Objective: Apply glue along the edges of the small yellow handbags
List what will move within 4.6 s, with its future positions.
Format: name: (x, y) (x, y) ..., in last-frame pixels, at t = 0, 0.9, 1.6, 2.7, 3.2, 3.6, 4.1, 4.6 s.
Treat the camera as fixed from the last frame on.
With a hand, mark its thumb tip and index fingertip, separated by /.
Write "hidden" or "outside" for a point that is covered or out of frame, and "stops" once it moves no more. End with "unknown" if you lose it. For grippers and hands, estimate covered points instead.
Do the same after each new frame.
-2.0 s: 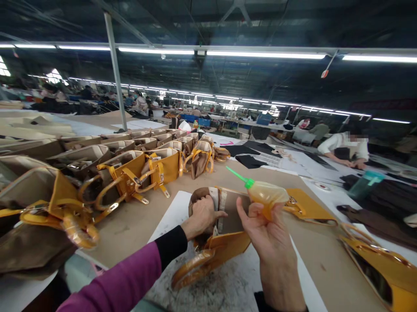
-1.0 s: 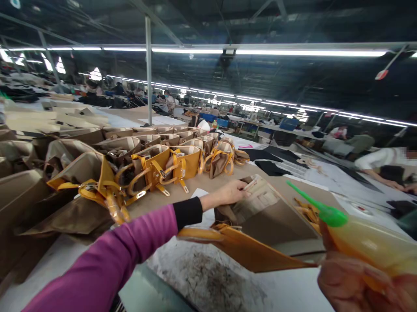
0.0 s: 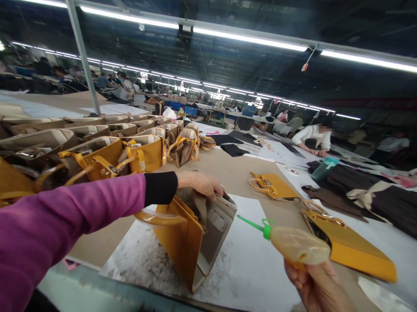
glue bottle with green nozzle: (297, 245) (292, 238) (292, 242) (292, 245) (286, 248) (280, 256) (265, 274) (252, 287)
right hand: (302, 255)/(304, 256) (301, 241)/(293, 238) (296, 246)/(292, 248) (296, 248)/(291, 247) (289, 250)/(285, 245) (282, 259)/(281, 262) (269, 275)/(264, 273) (255, 287)/(250, 281)

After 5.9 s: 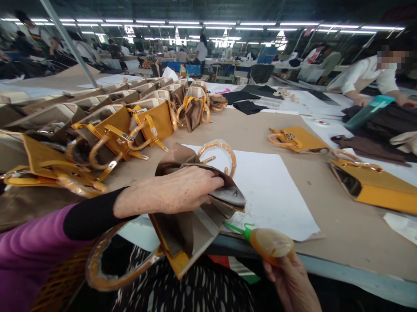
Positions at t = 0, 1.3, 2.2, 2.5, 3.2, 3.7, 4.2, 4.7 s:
small yellow handbag with brown lining: (192, 217) (202, 192) stops
glue bottle with green nozzle: (270, 245) (276, 211) (268, 205) (268, 207) (265, 215) (264, 228) (263, 249) (258, 252)
left hand: (207, 197)/(218, 194) (209, 178)/(220, 176) (209, 180)/(219, 180) (208, 181)/(218, 181) (208, 182)/(218, 182) (210, 181)/(218, 180) stops
right hand: (276, 248)/(269, 239) (280, 212)/(274, 196) (271, 206)/(267, 192) (269, 209)/(266, 196) (269, 216)/(263, 208) (267, 231)/(261, 218) (266, 247)/(256, 237) (260, 254)/(251, 238)

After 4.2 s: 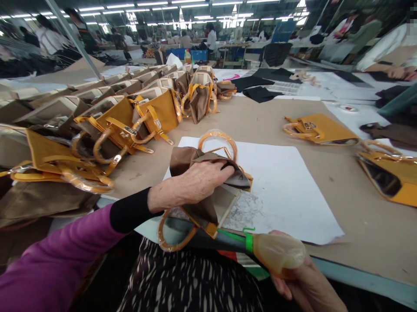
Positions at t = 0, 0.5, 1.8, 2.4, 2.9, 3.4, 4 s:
small yellow handbag with brown lining: (207, 192) (207, 191) (207, 190) (207, 191) (209, 190) (209, 185) (209, 180)
glue bottle with green nozzle: (277, 253) (271, 256) (272, 248) (272, 252) (277, 256) (275, 221) (270, 203)
left hand: (215, 176)/(227, 175) (217, 177)/(226, 174) (217, 178)/(227, 175) (217, 178)/(227, 176) (218, 175)/(228, 172) (218, 165)/(232, 164) (219, 162)/(228, 162)
right hand: (281, 252)/(267, 237) (274, 260)/(262, 239) (281, 252)/(275, 249) (283, 256)/(278, 255) (284, 257)/(274, 238) (276, 221)/(272, 207) (270, 204)/(266, 191)

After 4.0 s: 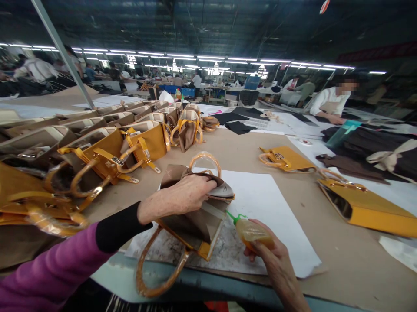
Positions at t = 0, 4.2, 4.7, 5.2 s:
small yellow handbag with brown lining: (194, 213) (204, 193) (202, 193) (217, 209)
glue bottle with green nozzle: (253, 234) hidden hidden (377, 206)
left hand: (204, 194)/(212, 193) (180, 195)/(182, 190) (198, 191)/(195, 194) (191, 203)/(189, 196)

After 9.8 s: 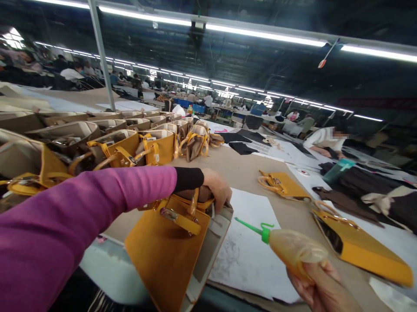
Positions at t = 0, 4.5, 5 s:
small yellow handbag with brown lining: (179, 247) hidden (184, 230)
glue bottle with green nozzle: (295, 250) (268, 260) (249, 283)
right hand: (302, 255)/(290, 251) (262, 265)/(261, 260) (250, 279)/(240, 279)

